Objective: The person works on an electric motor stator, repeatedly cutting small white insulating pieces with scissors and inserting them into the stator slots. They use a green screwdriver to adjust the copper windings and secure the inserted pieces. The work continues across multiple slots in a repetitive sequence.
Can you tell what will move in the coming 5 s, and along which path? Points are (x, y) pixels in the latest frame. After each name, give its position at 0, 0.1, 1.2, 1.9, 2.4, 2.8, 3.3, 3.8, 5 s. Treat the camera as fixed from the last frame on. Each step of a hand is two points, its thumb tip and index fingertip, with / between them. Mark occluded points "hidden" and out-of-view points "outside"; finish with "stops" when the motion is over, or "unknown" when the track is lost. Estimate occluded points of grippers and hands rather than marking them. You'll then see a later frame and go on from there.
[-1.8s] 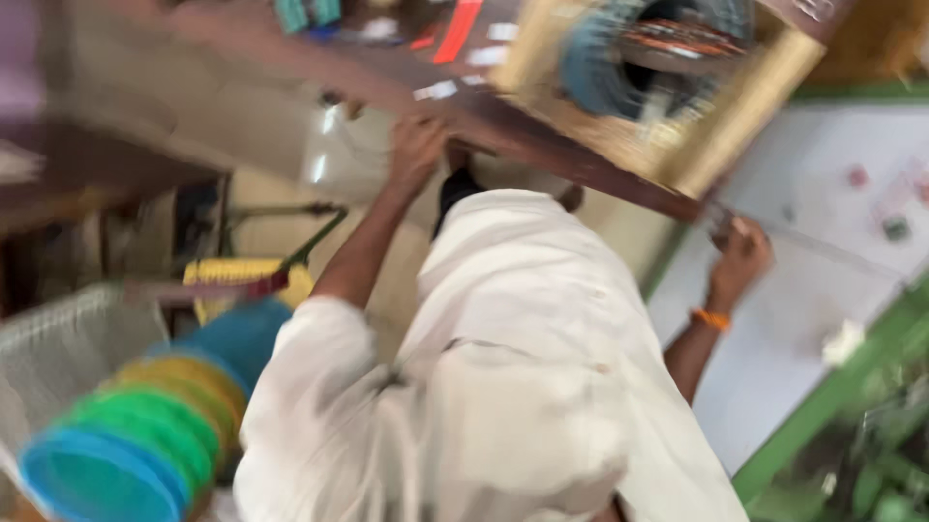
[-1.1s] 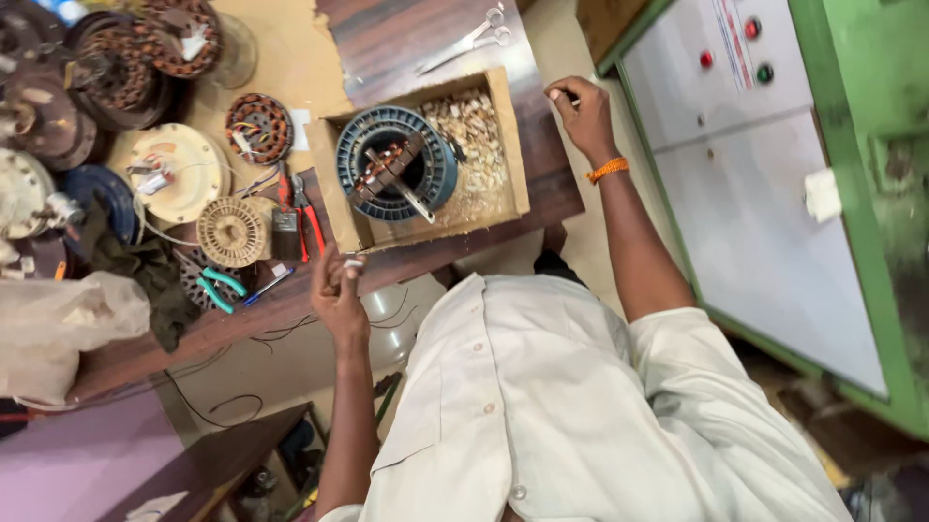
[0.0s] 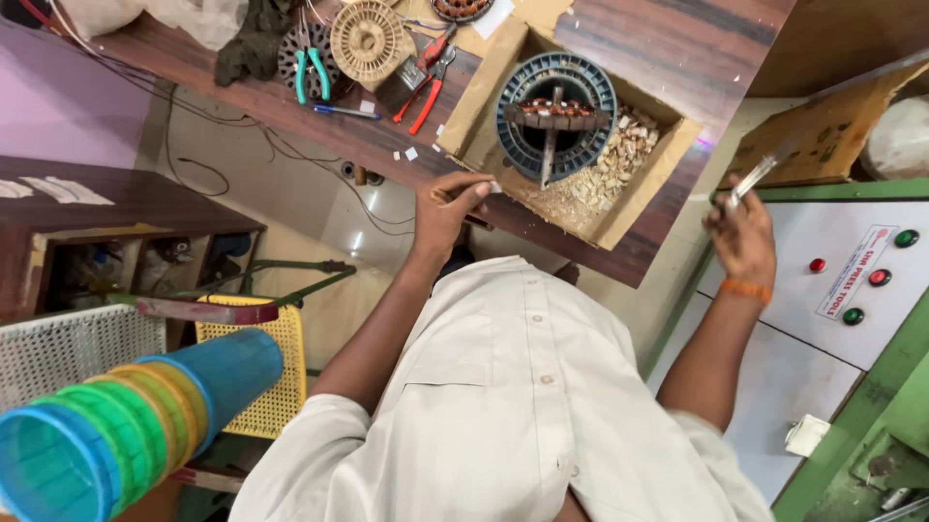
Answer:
steel scissors: (752, 178) (786, 207) (576, 215) (618, 219) (630, 184) (609, 181) (574, 199) (578, 208) (673, 208)
small white insulating piece: (493, 187) (508, 173) (578, 170) (575, 153) (556, 163) (562, 166) (576, 157) (580, 160) (528, 168)
left hand: (488, 183)/(493, 175) (500, 173)/(505, 162) (574, 161)/(577, 163) (564, 145)/(574, 142) (544, 157)/(564, 147) (548, 164)/(556, 144) (567, 153)/(574, 153) (574, 155)/(578, 156) (519, 168)/(518, 164)
right hand: (728, 191)/(731, 169) (724, 229)/(727, 211) (553, 293)/(553, 247) (573, 271)/(577, 245) (573, 257)/(582, 219) (560, 261)/(569, 219) (541, 288)/(542, 238) (545, 288)/(547, 242) (674, 218)/(684, 201)

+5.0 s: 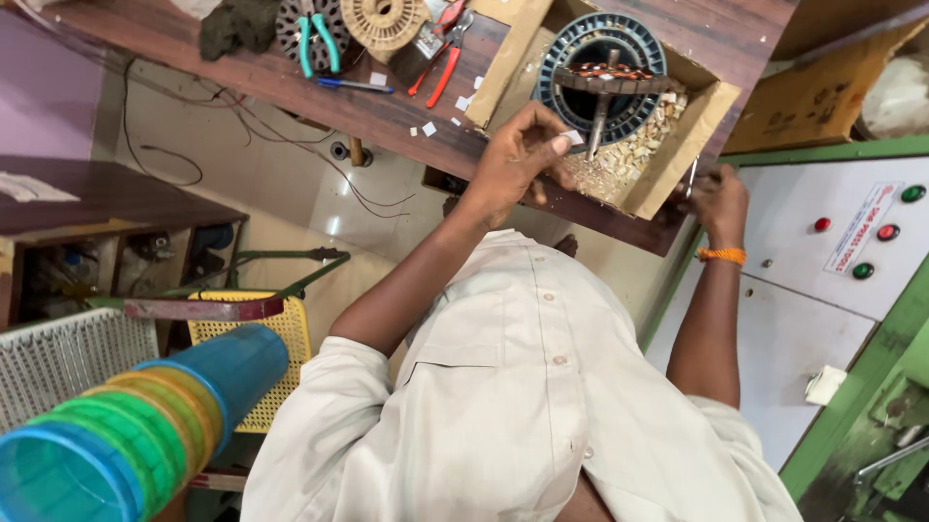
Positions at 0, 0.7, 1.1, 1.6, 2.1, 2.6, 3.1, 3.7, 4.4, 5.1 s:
small white insulating piece: (572, 138) (560, 163) (569, 187) (578, 181) (583, 163) (620, 154) (589, 174) (603, 177) (607, 157) (600, 170)
left hand: (564, 138)/(560, 134) (550, 167)/(548, 164) (561, 188)/(562, 184) (571, 182)/(569, 182) (575, 175)/(574, 159) (609, 157)/(613, 144) (579, 172)/(584, 161) (595, 176)/(596, 172) (599, 158)/(588, 154) (595, 180)/(606, 157)
right hand: (690, 184)/(700, 166) (564, 167)/(570, 148) (579, 191)/(585, 187) (586, 186)/(592, 178) (593, 165)/(590, 161) (630, 153)/(635, 128) (590, 177)/(593, 161) (610, 180)/(620, 177) (614, 159)/(611, 146) (606, 172)/(612, 173)

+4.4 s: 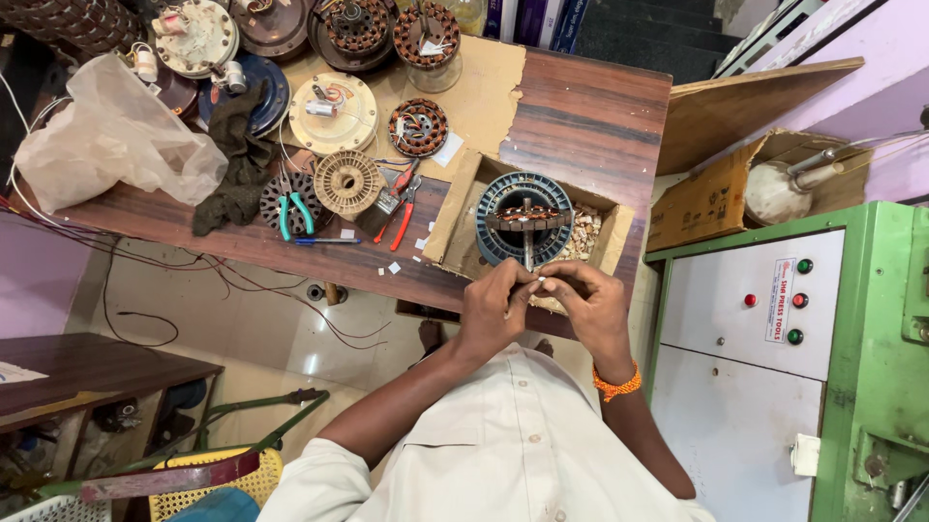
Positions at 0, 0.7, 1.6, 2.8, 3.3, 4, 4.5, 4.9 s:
small white insulating piece: (541, 281) (537, 293) (570, 250) (564, 215) (556, 220) (554, 221) (547, 228) (549, 228)
left hand: (534, 283)/(524, 282) (532, 302)/(536, 284) (531, 235)/(549, 192) (543, 217)/(549, 199) (546, 219)/(548, 201) (544, 227)/(553, 205) (545, 238)/(546, 224) (549, 237)/(549, 221)
right hand: (547, 281)/(544, 272) (544, 293)/(549, 293) (575, 251)/(577, 249) (570, 214)/(574, 213) (569, 222)/(563, 217) (563, 222)/(563, 216) (564, 230)/(558, 226) (567, 231)/(557, 226)

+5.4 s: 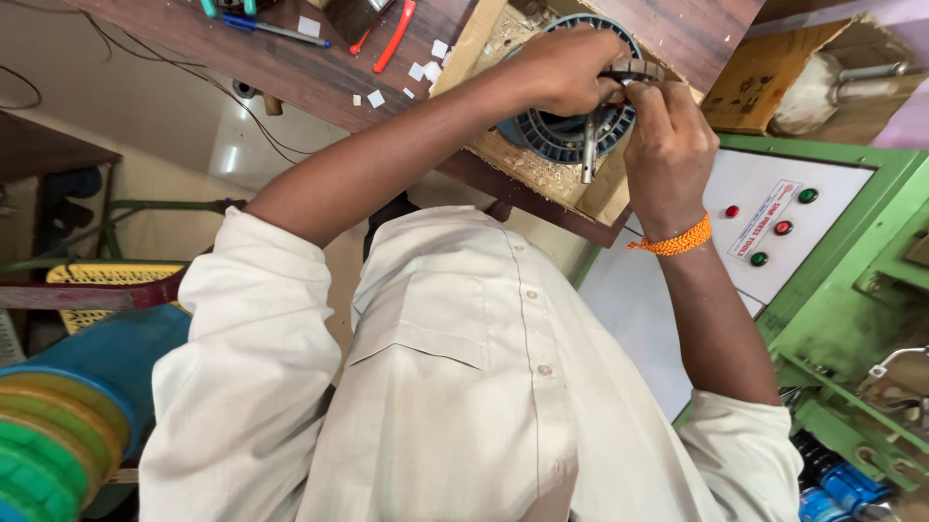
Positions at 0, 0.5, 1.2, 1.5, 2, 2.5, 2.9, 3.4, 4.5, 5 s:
small white insulating piece: (621, 84) (632, 81) (631, 85) (640, 86) (606, 85) (595, 92) (603, 91) (620, 85) hidden hidden
copper-wound motor stator with shaft: (607, 80) (621, 73) (610, 80) (607, 81) (578, 69) (569, 81) (568, 82) (589, 77) (596, 70) (599, 60)
left hand: (612, 93)/(610, 76) (630, 92)/(646, 45) (620, 88)/(618, 52) (627, 91)/(642, 43) (586, 84)/(581, 66) (570, 97)/(584, 70) (573, 96)/(573, 69) (588, 93)/(581, 76) (599, 92)/(607, 62) (595, 89)/(613, 56)
right hand: (646, 102)/(635, 91) (646, 93)/(645, 82) (647, 96)/(640, 90) (652, 92)/(654, 88) (615, 90)/(619, 85) (601, 102)/(611, 100) (608, 101)/(617, 100) (627, 101)/(626, 89) (630, 93)/(633, 89) (629, 87)/(631, 80)

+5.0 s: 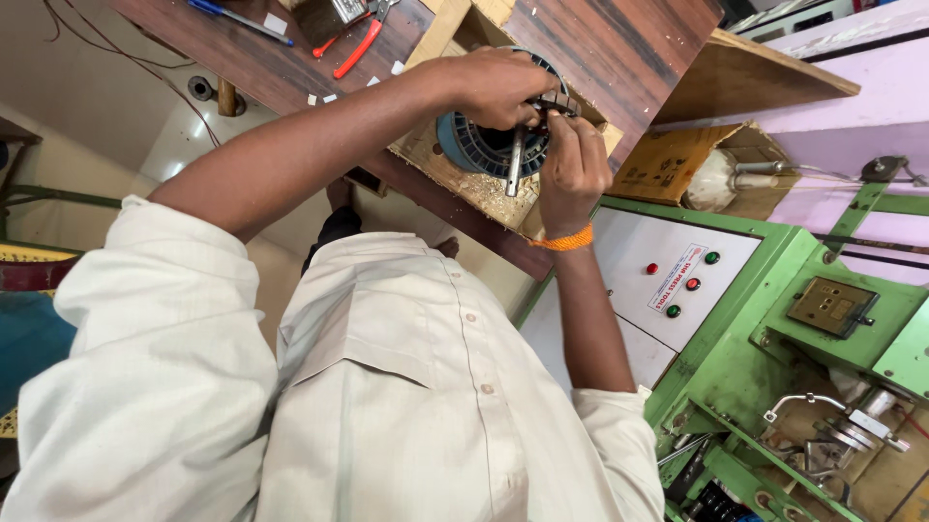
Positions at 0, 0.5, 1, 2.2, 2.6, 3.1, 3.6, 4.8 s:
copper-wound motor stator with shaft: (534, 101) (538, 106) (526, 119) (522, 149) (519, 151) (513, 152) (516, 149) (504, 143)
left hand: (529, 125)/(546, 101) (536, 121)/(545, 98) (523, 135)/(546, 114) (526, 164)/(515, 126) (519, 168)/(508, 131) (513, 174)/(503, 139) (511, 171)/(506, 139) (500, 169)/(507, 124)
right hand: (557, 122)/(557, 115) (561, 114)/(558, 114) (543, 129)/(552, 128) (528, 158)/(541, 132) (524, 160)/(535, 139) (518, 174)/(532, 149) (525, 161)/(537, 150) (603, 172)/(600, 165)

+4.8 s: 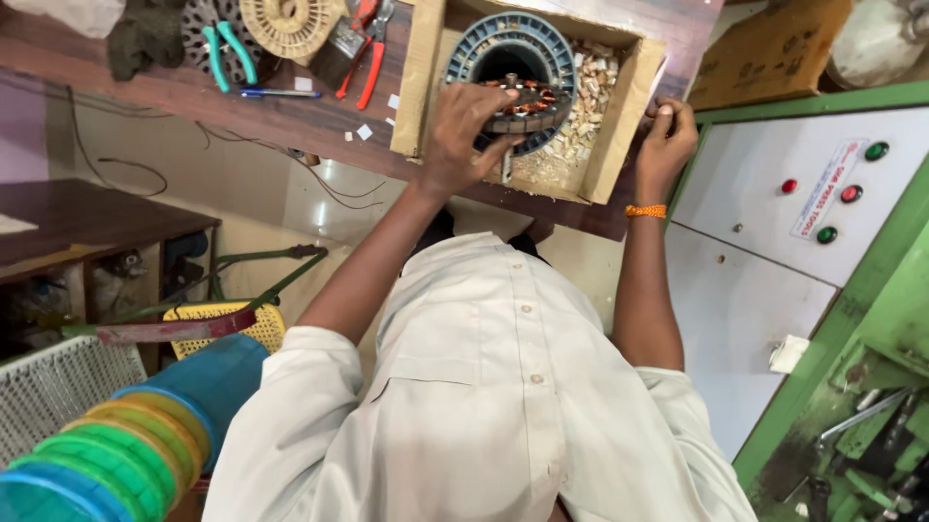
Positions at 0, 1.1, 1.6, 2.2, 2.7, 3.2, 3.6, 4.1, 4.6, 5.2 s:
copper-wound motor stator with shaft: (520, 110) (517, 103) (525, 111) (526, 111) (527, 110) (521, 110) (534, 110) (528, 107) (541, 105) (525, 93)
green-handled screwdriver: hidden (728, 96) (657, 136) (597, 127) (591, 124) (573, 113) (622, 171) (576, 157) (634, 144) (598, 126)
left hand: (526, 137)/(514, 91) (513, 119)/(526, 91) (525, 148)/(522, 100) (520, 141)/(523, 105) (524, 135)/(529, 101) (532, 133)/(538, 96) (526, 128)/(541, 85) (531, 132)/(536, 93) (524, 122)/(544, 83) (522, 113)/(531, 72)
right hand: (670, 93)/(665, 86) (719, 84)/(738, 76) (636, 135)/(678, 116) (571, 130)/(600, 112) (571, 132)/(595, 111) (548, 118)/(560, 85) (603, 164)/(624, 149) (551, 147)/(567, 134) (608, 139)/(623, 128) (574, 126)/(594, 112)

